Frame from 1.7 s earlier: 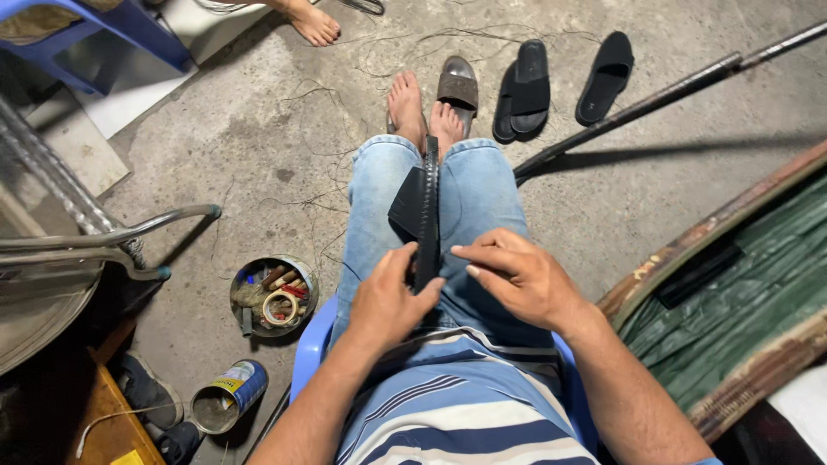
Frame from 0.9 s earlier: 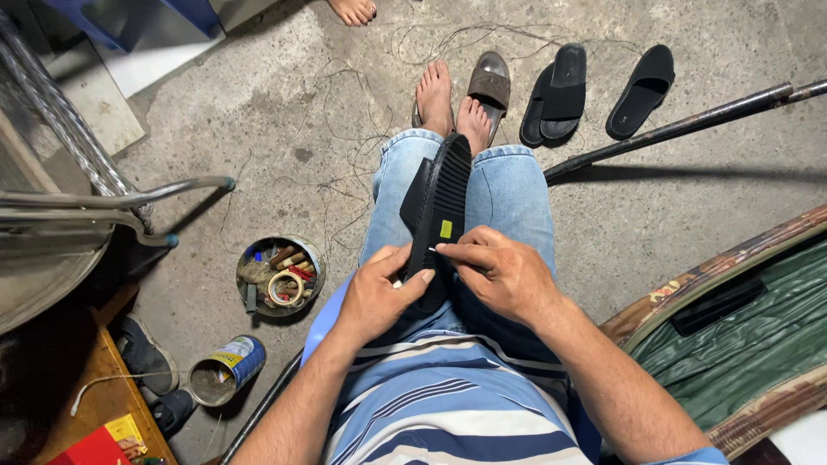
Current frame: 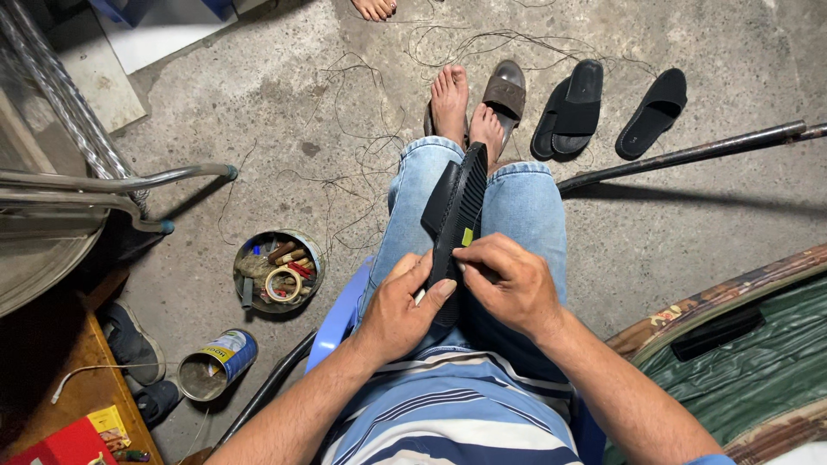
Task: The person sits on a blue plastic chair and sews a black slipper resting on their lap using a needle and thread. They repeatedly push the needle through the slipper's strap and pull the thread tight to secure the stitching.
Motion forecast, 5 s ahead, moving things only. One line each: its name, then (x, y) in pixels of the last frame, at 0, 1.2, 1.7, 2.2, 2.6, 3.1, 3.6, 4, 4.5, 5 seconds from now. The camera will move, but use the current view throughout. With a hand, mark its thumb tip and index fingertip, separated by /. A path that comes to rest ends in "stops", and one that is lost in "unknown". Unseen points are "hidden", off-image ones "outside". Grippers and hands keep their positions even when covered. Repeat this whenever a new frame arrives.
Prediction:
black slipper: (456, 226) (466, 238) (468, 241) stops
wooden-handled sewing awl: (476, 264) (478, 272) (472, 275) (471, 280) (483, 284) (499, 289) (510, 293) (503, 276) (509, 277) (504, 310)
thin black sewing thread: hidden (419, 268) (425, 254) (435, 273) (474, 283) (479, 282) (485, 273) (481, 262) (484, 254) (482, 271)
left hand: (448, 286)/(442, 245) (394, 317)/(398, 310) (415, 262)/(404, 250) (424, 284)/(441, 263) (426, 291)/(466, 267) (472, 299)/(471, 258) (470, 274)/(467, 266) (464, 271)/(464, 269) (459, 267)/(459, 267) (459, 267)/(459, 266)
right hand: (459, 261)/(452, 253) (467, 281)/(461, 269) (460, 282)/(456, 264) (460, 287)/(452, 270) (518, 322)/(487, 279) (499, 290)/(504, 242) (496, 288)/(510, 247) (476, 270)/(478, 257) (487, 276)/(492, 254) (492, 312)/(499, 258)

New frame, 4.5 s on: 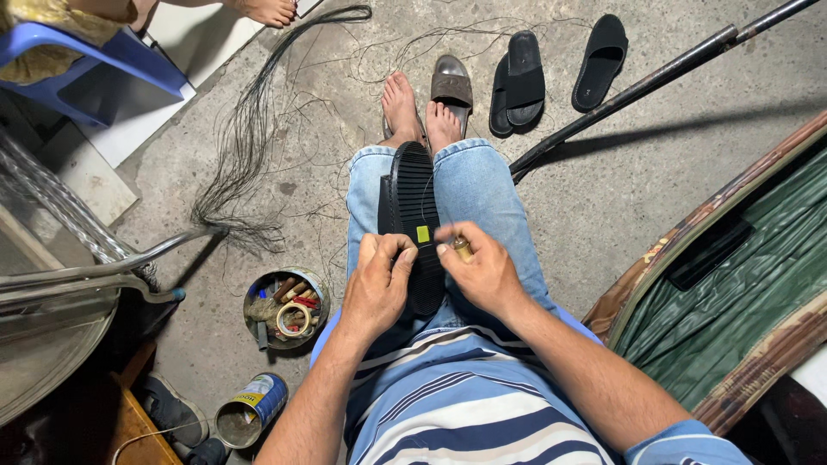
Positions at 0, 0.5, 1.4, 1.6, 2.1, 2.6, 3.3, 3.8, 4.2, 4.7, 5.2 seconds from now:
black slipper: (413, 225) (413, 225) (404, 238) (468, 227) (386, 196) (356, 163) (285, 151) (440, 306) (452, 272) (456, 260) (440, 256)
wooden-handled sewing awl: (463, 248) (462, 279) outside (754, 198) (511, 209) (497, 234) (472, 246) (479, 262) (475, 212) (478, 202) (460, 188)
thin black sewing thread: (432, 232) (431, 249) (551, 226) hidden hidden hidden hidden hidden hidden (363, 287) (383, 293)
left hand: (409, 250)/(411, 251) (408, 250)/(410, 250) (416, 278)/(414, 259) (414, 289)/(427, 272) (308, 229)/(312, 217) (412, 248)/(396, 215) (339, 223)/(339, 214) (350, 356)/(369, 368) (131, 268)/(128, 258) (461, 291)/(467, 253) (326, 316)/(348, 309)
right hand: (440, 252)/(442, 231) (450, 284)/(446, 233) outside (667, 152)/(659, 141) (479, 217)/(472, 182) (454, 252)/(466, 167) (421, 262)/(436, 178) (455, 277)/(447, 244) (451, 226)/(442, 221) (459, 221)/(448, 213) (438, 201)/(435, 199)

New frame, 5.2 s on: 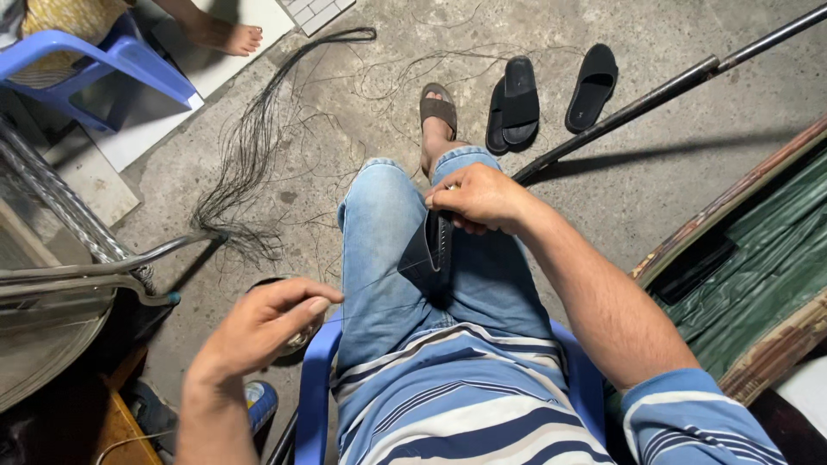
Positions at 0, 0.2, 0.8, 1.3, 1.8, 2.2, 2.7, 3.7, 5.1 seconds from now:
black slipper: (432, 253) (443, 249) (447, 230) (441, 226) (449, 221) (445, 219) (444, 220) (433, 234) (433, 237)
wooden-handled sewing awl: (452, 189) (458, 199) (479, 235) (481, 233) (489, 231) (481, 231) (485, 233) stops
thin black sewing thread: (375, 282) (375, 266) (361, 254) (361, 254) (361, 254) (361, 254) (362, 251) (453, 243) (466, 225)
left hand: (319, 303)/(341, 298) (124, 268)/(144, 267) (457, 262)/(450, 241) (453, 249)/(452, 243) (466, 243)/(466, 237) (457, 243)/(459, 237) (450, 245)/(456, 239) (438, 263)/(432, 209) (401, 278)/(418, 280)
right hand: (431, 200)/(428, 199) (446, 194)/(437, 198) (493, 243)/(466, 230) (493, 239)/(467, 233) (498, 241)/(477, 230) (484, 241)/(471, 231) (475, 246)/(461, 234) (470, 233)/(477, 253) (465, 245)/(460, 241)

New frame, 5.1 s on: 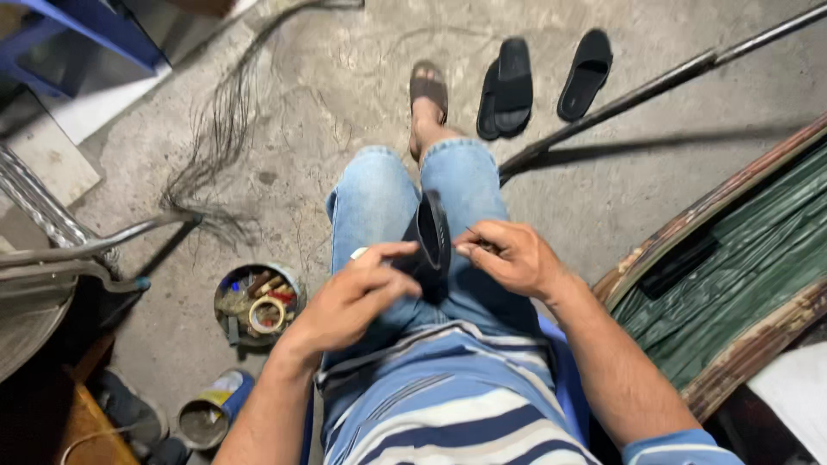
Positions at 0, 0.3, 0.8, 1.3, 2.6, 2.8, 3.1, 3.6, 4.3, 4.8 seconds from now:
black slipper: (429, 243) (433, 243) (434, 230) (431, 240) (434, 243) (438, 228) (441, 230) (433, 240) (433, 231) (431, 229)
wooden-handled sewing awl: (485, 245) (490, 250) (475, 250) (466, 245) (470, 241) (472, 241) (469, 237) (497, 237) (484, 248) (453, 252)
thin black sewing thread: (465, 232) (473, 232) (457, 247) hidden (416, 263) (452, 246) (448, 237) (454, 240) (446, 244) (424, 251)
left hand: (399, 289)/(417, 292) (432, 274)/(428, 243) (450, 270)/(449, 251) (394, 250)/(399, 228) (414, 266)/(409, 267) (442, 249)/(450, 244) (440, 249)/(443, 223) (424, 250)/(441, 218) (435, 236)/(437, 230) (422, 256)/(414, 234)
right hand: (462, 252)/(457, 247) (465, 247)/(460, 249) (456, 250)/(457, 251) (468, 249)/(453, 242) (473, 248)/(463, 242) (469, 247)/(459, 240) (474, 254)/(462, 241) (469, 241)/(464, 228) (455, 254)/(452, 249) (437, 253)/(432, 246)

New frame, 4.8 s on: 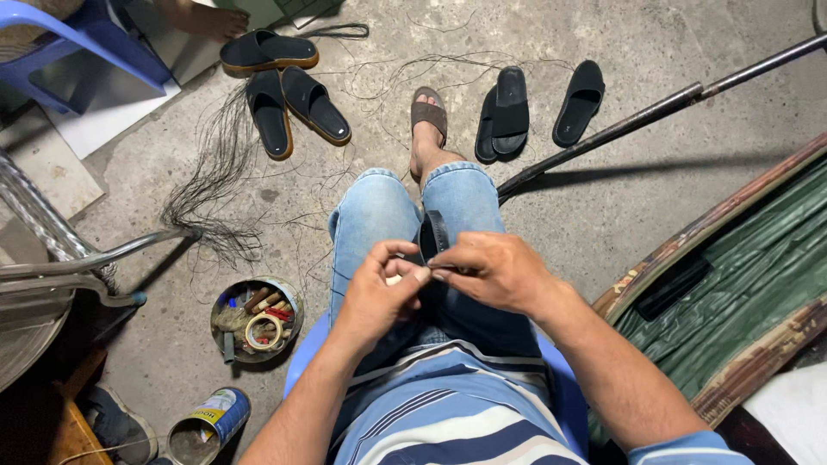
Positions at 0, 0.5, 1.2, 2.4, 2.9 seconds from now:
wooden-handled sewing awl: (455, 269) (686, 188) (495, 255) (485, 251) (482, 246)
thin black sewing thread: (426, 267) (464, 258) (454, 258) (359, 253) (359, 253)
left hand: (424, 272)/(416, 250) (419, 282)/(427, 280) (441, 275)/(443, 258) (445, 266)/(442, 257) (455, 258)/(457, 251)
right hand: (439, 269)/(435, 262) (721, 123)/(710, 121) (464, 257)/(462, 258) (482, 251)/(458, 250) (482, 251)/(468, 247)

